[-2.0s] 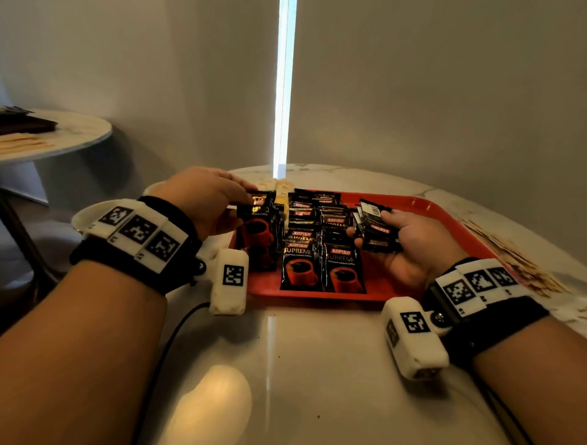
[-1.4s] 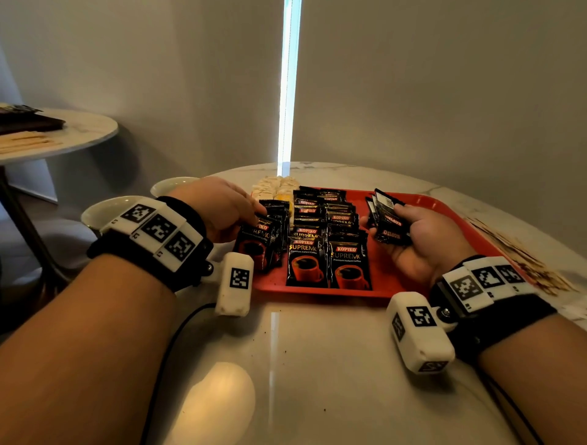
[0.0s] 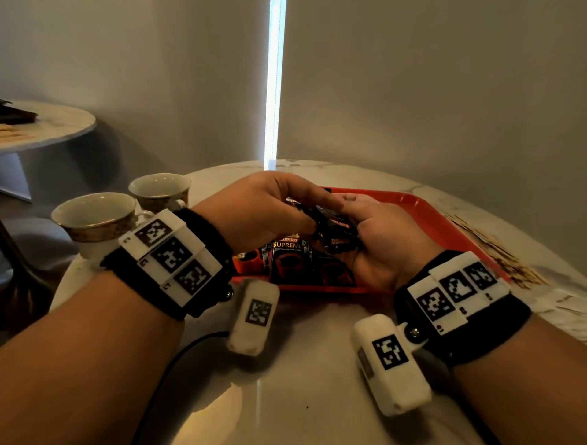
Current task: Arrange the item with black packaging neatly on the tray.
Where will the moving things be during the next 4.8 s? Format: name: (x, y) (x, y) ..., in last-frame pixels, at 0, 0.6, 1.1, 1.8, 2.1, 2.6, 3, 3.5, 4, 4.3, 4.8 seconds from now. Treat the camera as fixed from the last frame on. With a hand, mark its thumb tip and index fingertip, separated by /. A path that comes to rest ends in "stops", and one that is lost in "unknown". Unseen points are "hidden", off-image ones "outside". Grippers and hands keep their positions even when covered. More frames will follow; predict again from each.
stack of black coffee sachets: (336, 229) (339, 229) (335, 221) (342, 218) (342, 218) (341, 218) (341, 219) (338, 227) (340, 231) (334, 227) (338, 224)
black Kopiko coffee sachet: hidden (323, 220) (317, 180) (249, 211) (249, 241) (247, 248) (249, 257) stops
black Kopiko coffee sachet: hidden hidden hidden hidden hidden hidden hidden hidden hidden (325, 189) (265, 174)
left hand: (304, 226)/(336, 205) (312, 220)/(322, 209) (297, 181)/(305, 173) (241, 198)/(254, 185) (243, 221)/(254, 216) (237, 227)/(252, 221) (267, 202)/(273, 185) (329, 231)/(348, 206) (324, 218)/(338, 210) (306, 178)/(312, 172) (250, 142)/(246, 133)
right hand: (331, 202)/(315, 198) (338, 192)/(316, 199) (338, 209)/(328, 197) (347, 208)/(340, 194) (346, 208)/(339, 194) (346, 208)/(338, 195) (345, 208)/(337, 194) (337, 213)/(325, 200) (335, 199)/(320, 200) (333, 194)/(315, 198) (332, 213)/(338, 193)

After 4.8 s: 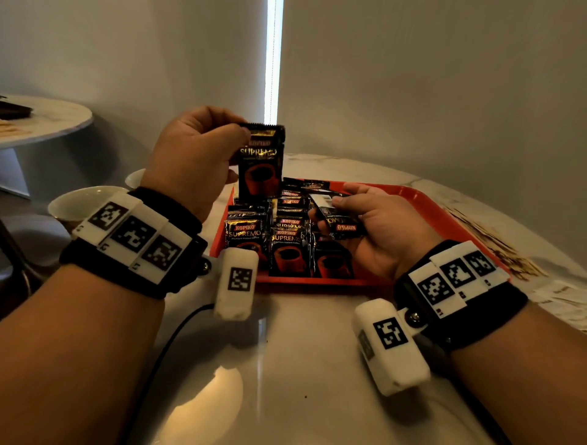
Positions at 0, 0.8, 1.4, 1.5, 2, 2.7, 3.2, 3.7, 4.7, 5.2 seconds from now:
stack of black coffee sachets: (337, 217) (352, 210) (350, 211) (350, 209) (339, 212) (335, 216) (333, 217) (332, 207) hidden hidden
black Kopiko coffee sachet: (261, 163) (252, 237) (252, 254) stops
black Kopiko coffee sachet: hidden hidden hidden hidden hidden hidden hidden (326, 182) (280, 245) (284, 246)
left hand: (247, 133)/(243, 124) (238, 208)/(252, 208) (234, 208)/(248, 202) (248, 193)/(255, 184) (330, 217)/(333, 180) (336, 237)/(355, 198) (319, 234)/(346, 197) (321, 171)/(326, 177) (281, 217)/(288, 217) (280, 218)/(285, 215)
right hand: (331, 205)/(336, 185) (346, 198)/(352, 180) (342, 199)/(348, 182) (343, 198)/(348, 182) (336, 197)/(333, 185) (328, 197)/(312, 188) (331, 190)/(310, 189) (337, 191)/(314, 183) (349, 196)/(345, 182) (347, 198)/(343, 186)

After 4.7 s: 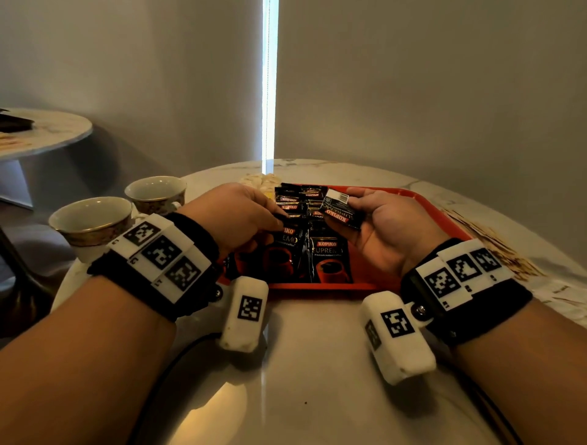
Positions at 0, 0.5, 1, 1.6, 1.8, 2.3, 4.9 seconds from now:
black Kopiko coffee sachet: (343, 209) (340, 210) (340, 210) (341, 209) (340, 209) (328, 205) (327, 255)
left hand: (279, 224)/(285, 223) (278, 225)/(282, 222) (274, 226)/(283, 224) (273, 221)/(283, 217) (278, 208)/(284, 201) (312, 197)/(317, 195) (257, 156)/(251, 166)
right hand: (346, 201)/(341, 187) (344, 203)/(339, 191) (344, 203)/(339, 190) (347, 203)/(338, 190) (346, 202)/(340, 189) (329, 198)/(312, 201) (350, 183)/(342, 206)

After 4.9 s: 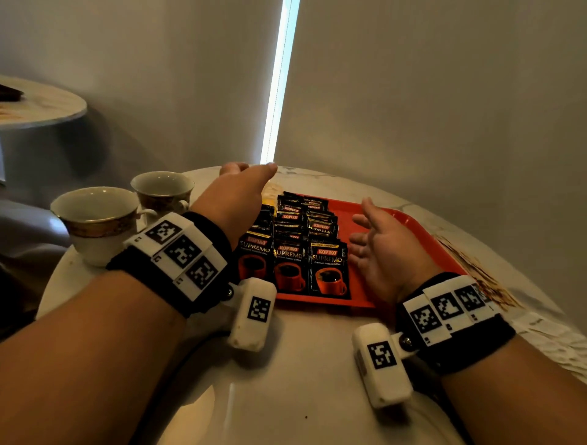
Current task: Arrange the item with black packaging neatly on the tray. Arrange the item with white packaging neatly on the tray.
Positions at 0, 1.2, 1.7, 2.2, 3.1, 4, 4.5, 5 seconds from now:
bunch of white sugar packets: (546, 335) (546, 335) (546, 335) (546, 335) (556, 377) (539, 363) (531, 352) (516, 301)
left hand: (274, 166)/(264, 173) (254, 177)/(269, 151) (250, 179)/(268, 147) (293, 158)/(290, 162) (299, 173)/(307, 181) (298, 170)/(313, 184) (301, 169)/(318, 187) (328, 180)/(342, 210)
right hand: (358, 202)/(344, 222) (336, 171)/(337, 211) (341, 164)/(341, 201) (509, 285)/(490, 288) (559, 399)/(518, 338) (546, 409)/(516, 348) (545, 369)/(519, 343) (510, 315)/(497, 296)

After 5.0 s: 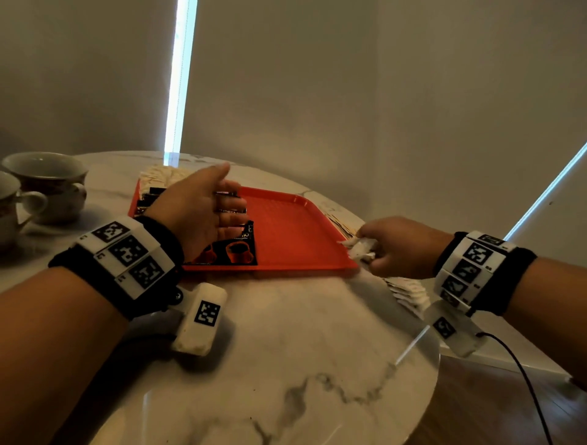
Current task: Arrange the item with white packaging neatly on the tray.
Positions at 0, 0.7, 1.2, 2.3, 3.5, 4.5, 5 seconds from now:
red plastic tray: (259, 224) (259, 224) (259, 224) (258, 237) (253, 246) stops
bunch of white sugar packets: (361, 248) (224, 203) (228, 206) (215, 175) (207, 156) (196, 148) (201, 153)
white sugar packet: hidden hidden hidden hidden (261, 142) (268, 193) (255, 210)
left hand: (230, 165)/(245, 191) (227, 175)/(254, 181) (233, 186)/(255, 195) (221, 168)/(223, 157) (213, 145)/(222, 131) (198, 133)/(210, 128) (203, 139)/(215, 132)
right hand: (365, 262)/(358, 250) (225, 209)/(224, 172) (228, 230)/(214, 188) (282, 291)/(272, 285) (260, 150)/(256, 139) (275, 197)/(270, 193) (268, 204)/(264, 206)

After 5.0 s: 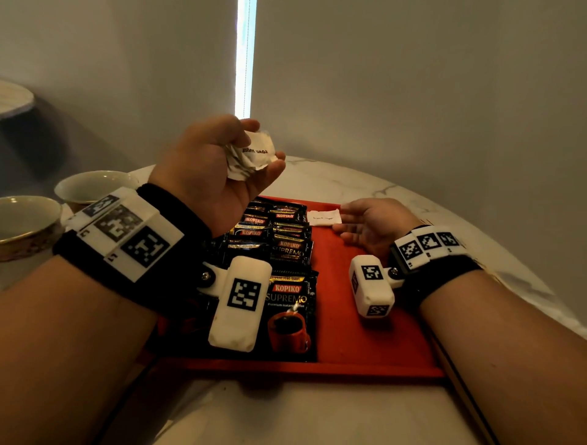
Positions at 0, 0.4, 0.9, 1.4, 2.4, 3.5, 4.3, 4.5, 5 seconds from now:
bunch of white sugar packets: (250, 155) (259, 159) (269, 170) (268, 175) (276, 186) (256, 169) (253, 164) stops
white sugar packet: (256, 149) (265, 152) (274, 160) (296, 156) (319, 169) (362, 186) (353, 218) stops
left hand: (251, 138)/(266, 126) (256, 143)/(268, 132) (268, 151)/(282, 144) (283, 149)/(291, 146) (307, 149)/(304, 156) (270, 132)/(264, 142) (267, 132)/(268, 143) (266, 132)/(268, 144) (266, 129)/(268, 139)
right hand: (340, 209)/(335, 212) (340, 209)/(336, 209) (341, 207)/(339, 210) (314, 151)/(310, 167) (312, 160)/(308, 147) (374, 191)/(365, 183) (369, 213)/(360, 216) (367, 210)/(360, 215) (367, 205)/(366, 210)

